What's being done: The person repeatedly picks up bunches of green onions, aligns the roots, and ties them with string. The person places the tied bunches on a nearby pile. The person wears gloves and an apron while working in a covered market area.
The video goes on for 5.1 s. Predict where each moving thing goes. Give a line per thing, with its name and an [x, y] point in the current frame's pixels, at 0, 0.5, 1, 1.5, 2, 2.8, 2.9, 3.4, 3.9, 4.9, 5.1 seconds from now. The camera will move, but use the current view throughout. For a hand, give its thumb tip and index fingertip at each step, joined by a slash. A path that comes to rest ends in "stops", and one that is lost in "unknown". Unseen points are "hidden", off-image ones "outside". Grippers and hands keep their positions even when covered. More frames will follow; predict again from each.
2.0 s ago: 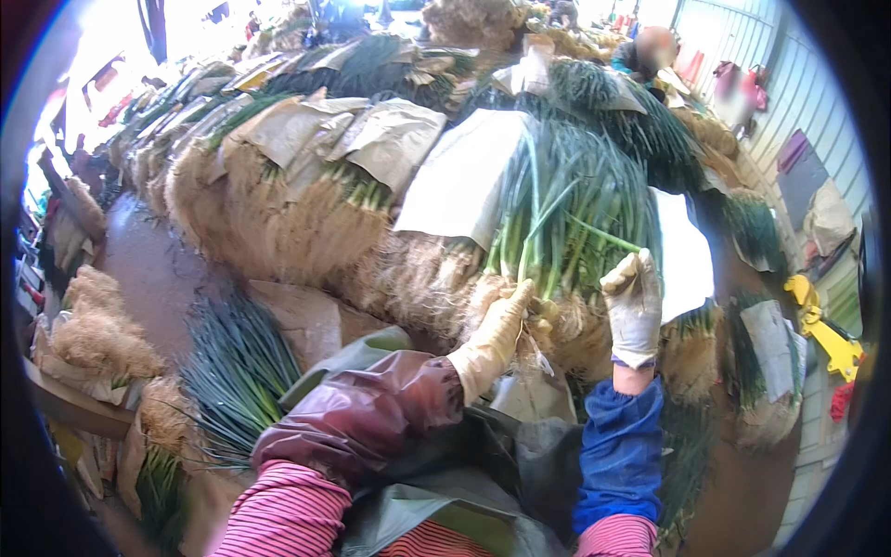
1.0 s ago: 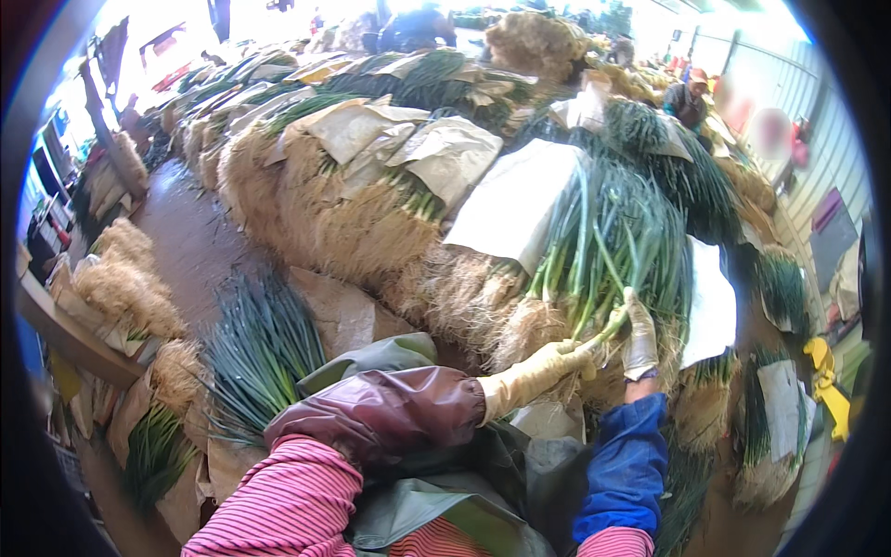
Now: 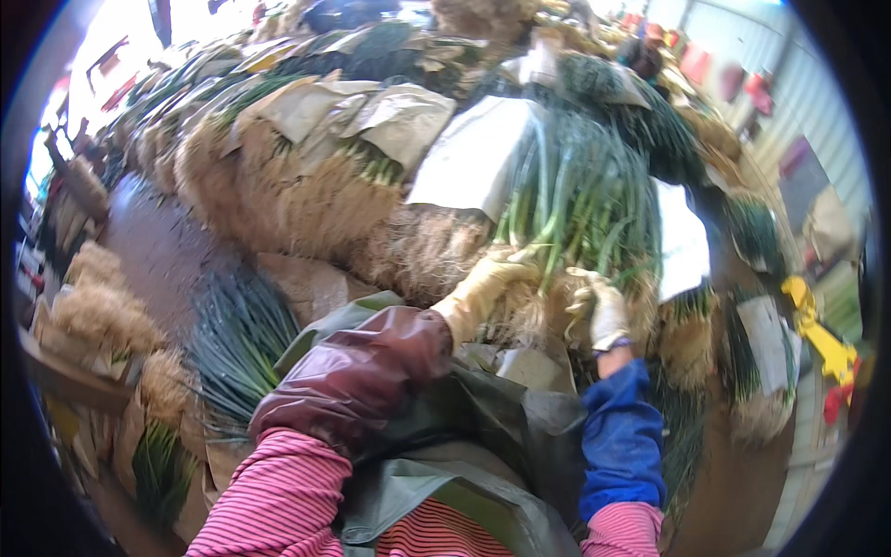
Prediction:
bunch of green onions: [543, 237] [561, 252] [575, 248] [574, 246] [577, 247] [548, 261] [548, 259] [550, 255] [548, 258] [556, 269] [549, 274]
left hand: [539, 272]/[545, 258] [535, 295]/[533, 288] [549, 297]/[556, 292] [549, 293]/[545, 307] [547, 287]/[549, 287] [518, 285]/[519, 293] [517, 287]/[515, 293] [534, 300]/[538, 302] [523, 304]/[531, 303] [554, 306]/[569, 318] [557, 309]/[564, 313]
right hand: [596, 274]/[580, 275] [557, 269]/[549, 278] [550, 270]/[531, 278] [549, 271]/[555, 278] [637, 284]/[615, 300] [525, 311]/[530, 314] [514, 313]/[520, 313] [552, 284]/[542, 288] [543, 269]/[547, 284] [574, 248]/[562, 251] [563, 249]/[559, 261]

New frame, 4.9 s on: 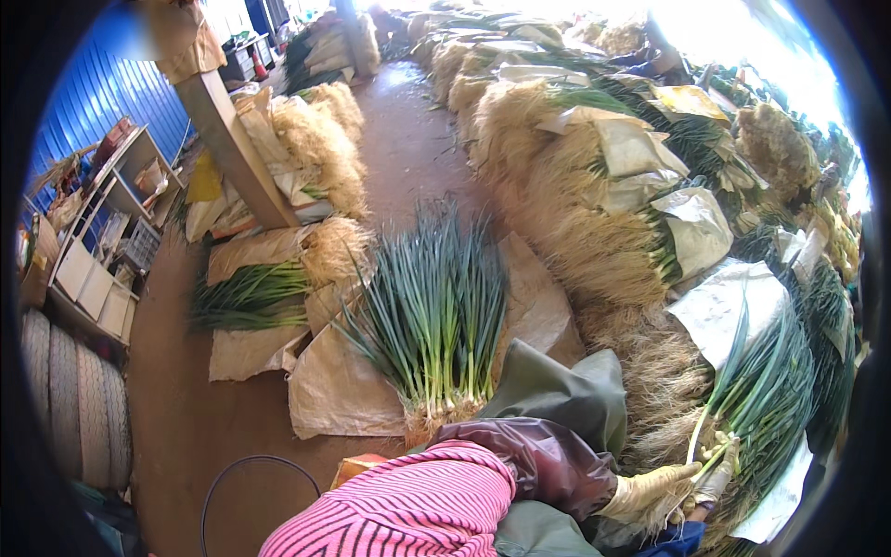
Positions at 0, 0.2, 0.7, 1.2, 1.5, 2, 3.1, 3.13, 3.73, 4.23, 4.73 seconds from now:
bunch of green onions: [716, 451] [706, 450] [722, 454] [709, 479] [711, 482] [707, 486] [690, 425] [690, 431] [699, 449] [698, 454] [703, 442]
green onion leaf: hidden hidden hidden [709, 512] outside hidden hidden hidden hidden hidden hidden
left hand: [697, 480]/[696, 495] [693, 482]/[692, 487] [703, 458]/[703, 463] [693, 454]/[691, 453] [691, 460]/[693, 456] [687, 463]/[690, 461] [651, 515]/[654, 519] [647, 518]/[650, 522] [659, 492]/[657, 497] [662, 489]/[655, 504] [671, 473]/[668, 491]
right hand: [733, 444]/[724, 437] [726, 438]/[715, 443] [721, 502]/[711, 492] [690, 542]/[674, 532] outside [671, 485]/[673, 474] [680, 460]/[669, 448] [675, 462]/[665, 448] [675, 461]/[669, 454] [724, 437]/[715, 438] [727, 469]/[717, 458]

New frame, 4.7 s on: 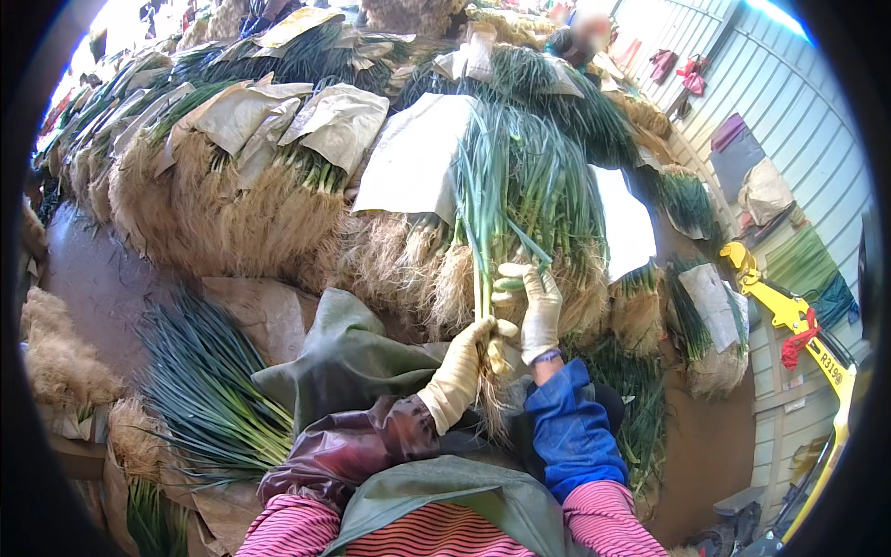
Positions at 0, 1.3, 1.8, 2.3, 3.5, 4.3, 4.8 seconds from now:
bunch of green onions: [483, 272] [446, 261] [469, 274] [475, 264] [465, 280] [443, 279] [473, 283]
left hand: [486, 318]/[502, 331] [479, 306]/[485, 297] [494, 296]/[508, 303] [497, 296]/[521, 301] [502, 318]/[511, 324] [484, 311]/[488, 313] [507, 328]/[499, 325]
right hand: [531, 268]/[513, 268] [537, 285]/[535, 290] [520, 309]/[521, 316] [560, 265]/[563, 271] [507, 262]/[484, 284] [511, 289]/[500, 301] [482, 271]/[486, 279]

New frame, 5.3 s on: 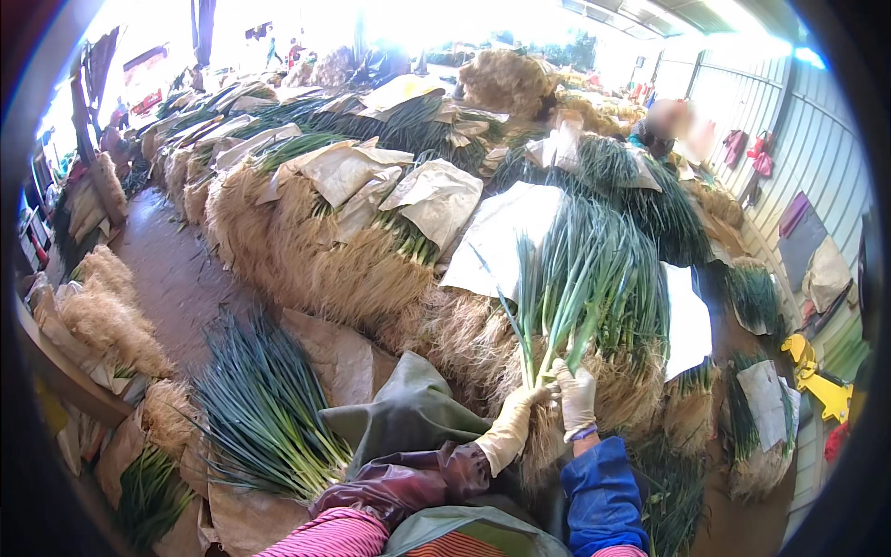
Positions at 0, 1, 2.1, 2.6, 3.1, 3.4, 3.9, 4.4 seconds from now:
bunch of green onions: [537, 359] [547, 367] [521, 342] [536, 355] [532, 361] [523, 359] [535, 363] [534, 372]
left hand: [548, 388]/[554, 389] [559, 398]/[563, 401] [550, 370]/[563, 366] [555, 386]/[556, 390] [548, 385]/[560, 383] [546, 380]/[550, 378] [556, 387]/[559, 391] [561, 399]/[561, 403]
right hand: [560, 362]/[555, 367] [579, 400]/[569, 415] [572, 354]/[577, 357] [576, 326]/[593, 312] [590, 355]/[582, 356] [580, 413]/[580, 419] [586, 356]/[573, 353] [561, 360]/[560, 368]

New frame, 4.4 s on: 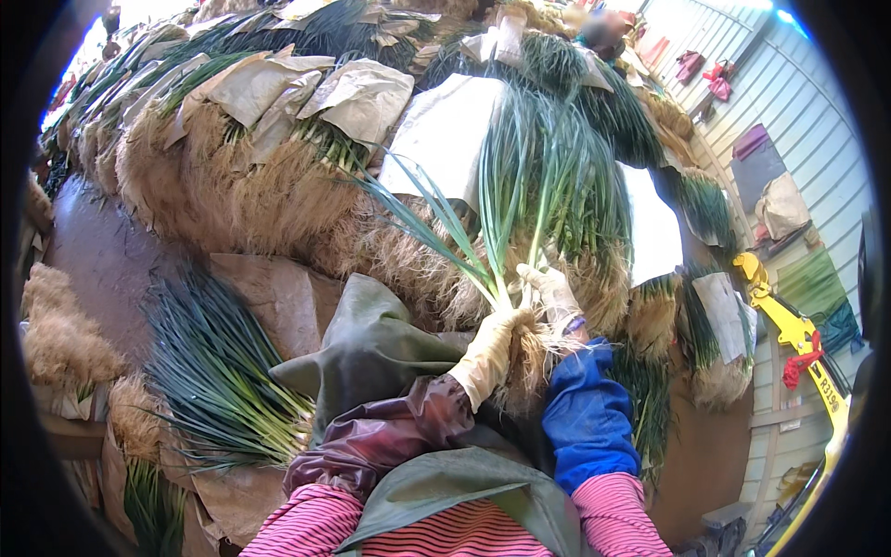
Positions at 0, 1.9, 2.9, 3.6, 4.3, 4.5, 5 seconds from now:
bunch of green onions: [494, 283] [497, 284] [498, 282] [466, 249] [464, 252] [476, 273] [473, 264]
left hand: [529, 312]/[528, 316] [523, 303]/[524, 311] [534, 312]/[534, 318] [494, 270]/[502, 269] [473, 278]/[486, 285] [491, 296]/[501, 297] [500, 292]/[512, 294]
right hand: [523, 266]/[522, 275] [662, 400]/[675, 390] [543, 237]/[541, 243] [489, 245]/[508, 243] [471, 286]/[468, 275] [518, 271]/[511, 273] [552, 245]/[552, 247]

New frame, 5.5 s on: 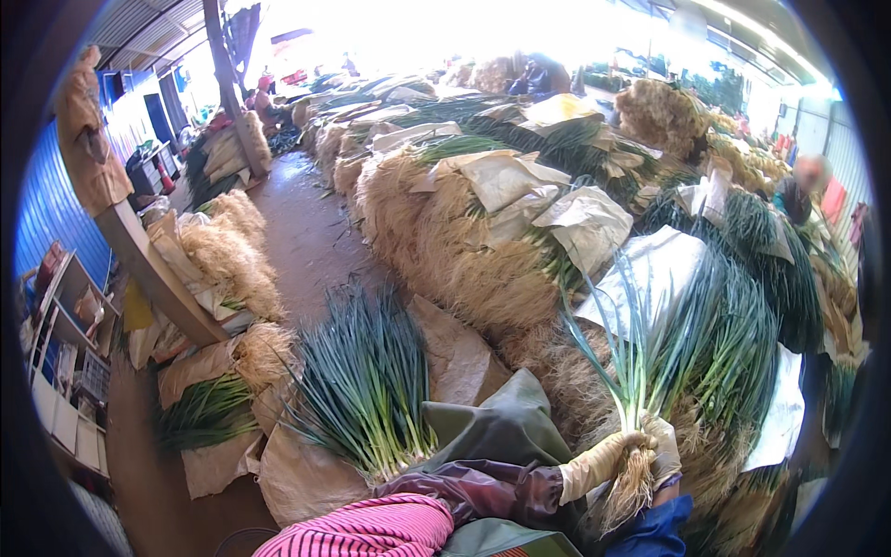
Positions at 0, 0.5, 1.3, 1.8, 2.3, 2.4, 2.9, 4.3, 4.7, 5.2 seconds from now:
bunch of green onions: [631, 397] [632, 400] [637, 418] [634, 403] [640, 404] [652, 410] [643, 413] [626, 408] [626, 410] [620, 410]
left hand: [647, 438]/[651, 442] [646, 435]/[654, 443] [647, 467]/[647, 468] [641, 434]/[650, 435] [647, 436]/[656, 433] [652, 440]/[662, 436] [645, 460]/[651, 462] [628, 436]/[626, 439] [622, 436]/[623, 443] [620, 433]/[624, 437]
right hand: [647, 413]/[636, 418] [681, 405]/[668, 416] [662, 408]/[669, 407] [676, 431]/[663, 430] outside unknown

